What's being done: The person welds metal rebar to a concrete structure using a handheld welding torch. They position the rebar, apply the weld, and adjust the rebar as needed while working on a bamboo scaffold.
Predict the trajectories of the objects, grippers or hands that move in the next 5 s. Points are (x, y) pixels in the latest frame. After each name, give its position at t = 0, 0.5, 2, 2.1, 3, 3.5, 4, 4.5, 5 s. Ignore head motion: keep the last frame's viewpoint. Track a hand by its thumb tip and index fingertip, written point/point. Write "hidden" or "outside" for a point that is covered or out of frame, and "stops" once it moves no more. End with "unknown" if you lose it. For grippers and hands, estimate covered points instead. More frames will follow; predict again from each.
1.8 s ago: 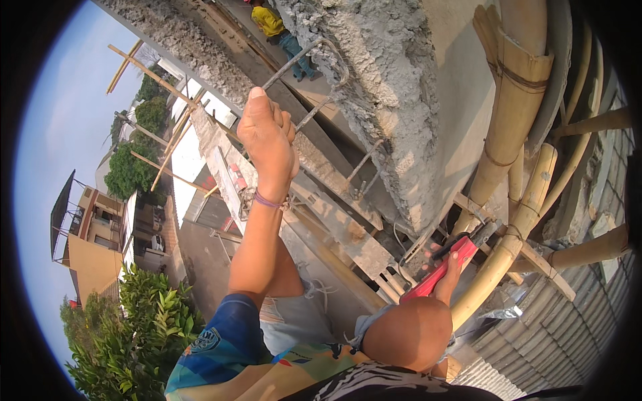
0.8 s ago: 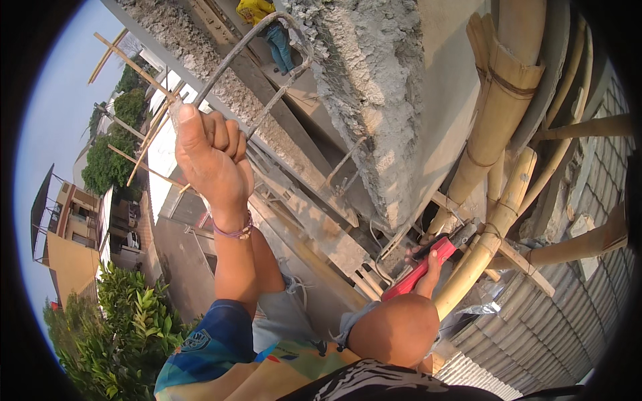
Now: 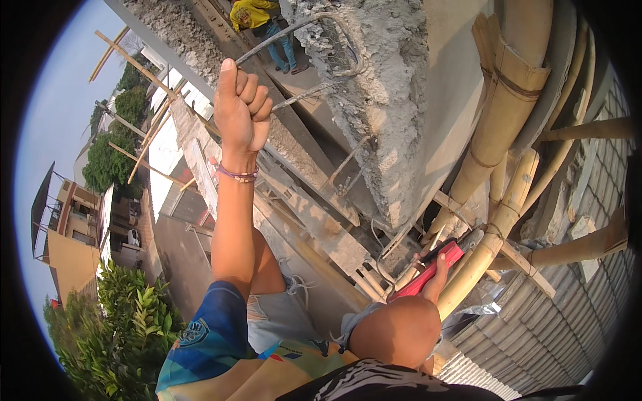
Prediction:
bent rectangular rebar loop: (291, 62) (296, 54) (274, 51) (279, 52) (287, 60) (293, 58) (294, 59) (294, 60) (293, 70)
red welding electrode holder: (437, 266) (439, 265) (436, 266) (437, 264) (442, 266) (442, 266) (441, 265) (441, 257) (484, 199)
left hand: (230, 61)/(237, 93) (231, 41)/(240, 76) (220, 60)/(236, 88) (224, 58)/(242, 86) (235, 61)/(251, 91) (239, 60)/(255, 89) (239, 60)/(254, 90) (240, 57)/(261, 81) (237, 53)/(264, 67)

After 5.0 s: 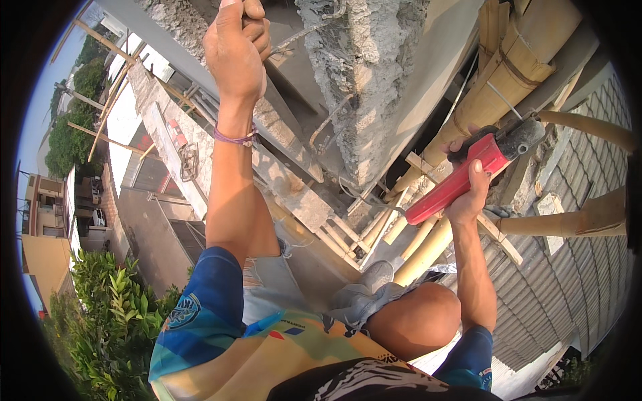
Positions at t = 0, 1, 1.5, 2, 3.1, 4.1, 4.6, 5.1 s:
bent rectangular rebar loop: (289, 18) (295, 10) (298, 7) (296, 15) (294, 16) (296, 19) stops
red welding electrode holder: (475, 170) (427, 157) (421, 154) (434, 154) (435, 128) stops
left hand: outside/(254, 13) (232, 5)/(259, 35) (227, 0)/(252, 27) (228, 6)/(253, 34) (229, 6)/(249, 36) (229, 10)/(248, 40) (233, 10)/(251, 39) (231, 9)/(253, 44)
right hand: (478, 159)/(472, 128) (453, 118)/(436, 122) (448, 112)/(424, 114) (460, 114)/(440, 112) (441, 100)/(434, 95) stops

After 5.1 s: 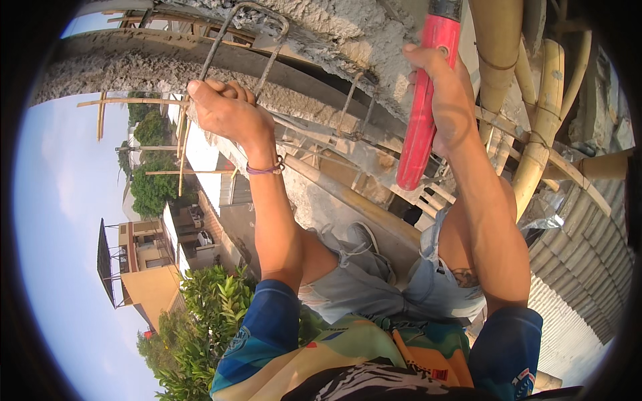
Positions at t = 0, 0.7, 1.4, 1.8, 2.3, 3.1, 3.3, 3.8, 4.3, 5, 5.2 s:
red welding electrode holder: (427, 82) (434, 51) (419, 46) (384, 36) (367, 27) (351, 33) (352, 33) (351, 32) (352, 34) (359, 46) (353, 42)
left hand: (187, 86)/(223, 93) (202, 81)/(238, 86) (210, 78)/(246, 83) (212, 79)/(248, 87) (207, 80)/(244, 89) (210, 79)/(246, 87) (209, 80)/(246, 87) (210, 79)/(246, 87) (210, 78)/(245, 87) (210, 82)/(240, 93) (211, 79)/(244, 84)
right hand: (407, 47)/(413, 47) (391, 38)/(419, 15) (379, 39)/(404, 10) (339, 43)/outside (328, 41)/outside (318, 48)/outside (320, 48)/outside (319, 49)/outside (321, 48)/outside (329, 60)/(353, 21) (341, 57)/(362, 11)

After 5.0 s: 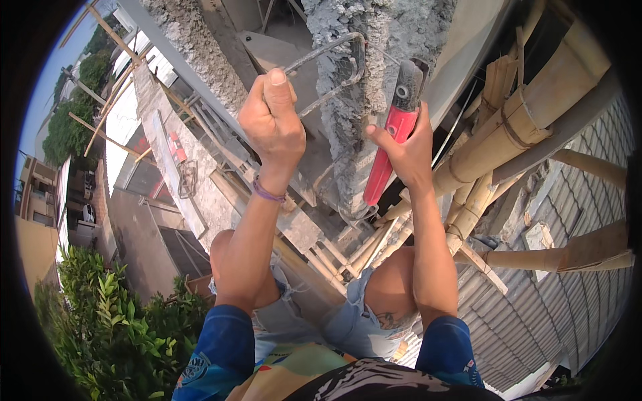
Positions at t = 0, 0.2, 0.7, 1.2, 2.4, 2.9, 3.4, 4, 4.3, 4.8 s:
left hand: (272, 72)/(283, 104) (273, 69)/(289, 96) (279, 69)/(292, 95) (292, 71)/(302, 95) (291, 71)/(304, 97) (292, 72)/(303, 94) (291, 72)/(303, 102) (291, 71)/(304, 98) stops
right hand: (370, 125)/(402, 104) (375, 126)/(415, 103) (375, 128)/(418, 104) (377, 126)/(419, 105) (369, 123)/(409, 100) (372, 121)/(419, 102) (371, 122)/(418, 103) (369, 120)/(413, 98) stops

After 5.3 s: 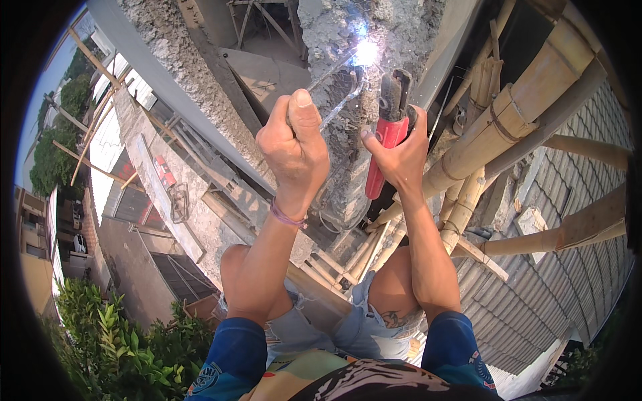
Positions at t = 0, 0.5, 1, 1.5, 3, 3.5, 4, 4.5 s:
red welding electrode holder: (390, 131) (389, 131) (387, 129) (430, 147) (439, 138) (408, 148) (391, 143) (388, 145)
left hand: (300, 93)/(311, 116) (299, 92)/(311, 123) (300, 92)/(312, 122) (322, 97)/(324, 115) (375, 109)/(346, 129) (348, 106)/(329, 128) (324, 100)/(310, 126) (318, 96)/(306, 122)
right hand: (369, 132)/(404, 108) (367, 131)/(402, 108) (365, 129)/(404, 105) (410, 137)/(439, 125) (413, 132)/(438, 126) (386, 139)/(418, 124) (368, 144)/(399, 121) (366, 146)/(392, 126)

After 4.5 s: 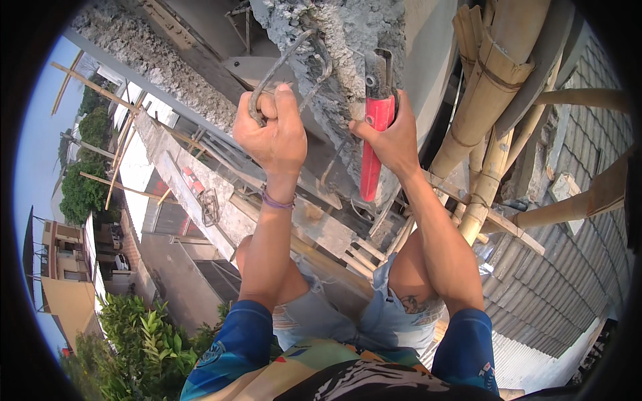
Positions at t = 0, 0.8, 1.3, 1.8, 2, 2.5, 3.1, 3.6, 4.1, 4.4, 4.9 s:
red welding electrode holder: (377, 118) (372, 126) (374, 124) (371, 127) (373, 125) (392, 124) (373, 133) (361, 128) (360, 125) stops
right hand: (353, 123)/(379, 99) (352, 129)/(374, 104) (353, 127)/(375, 106) (348, 133)/(370, 107) (349, 130)/(370, 105) (368, 122)/(395, 101) (351, 137)/(376, 110) (342, 133)/(374, 107) (340, 128)/(375, 99) stops

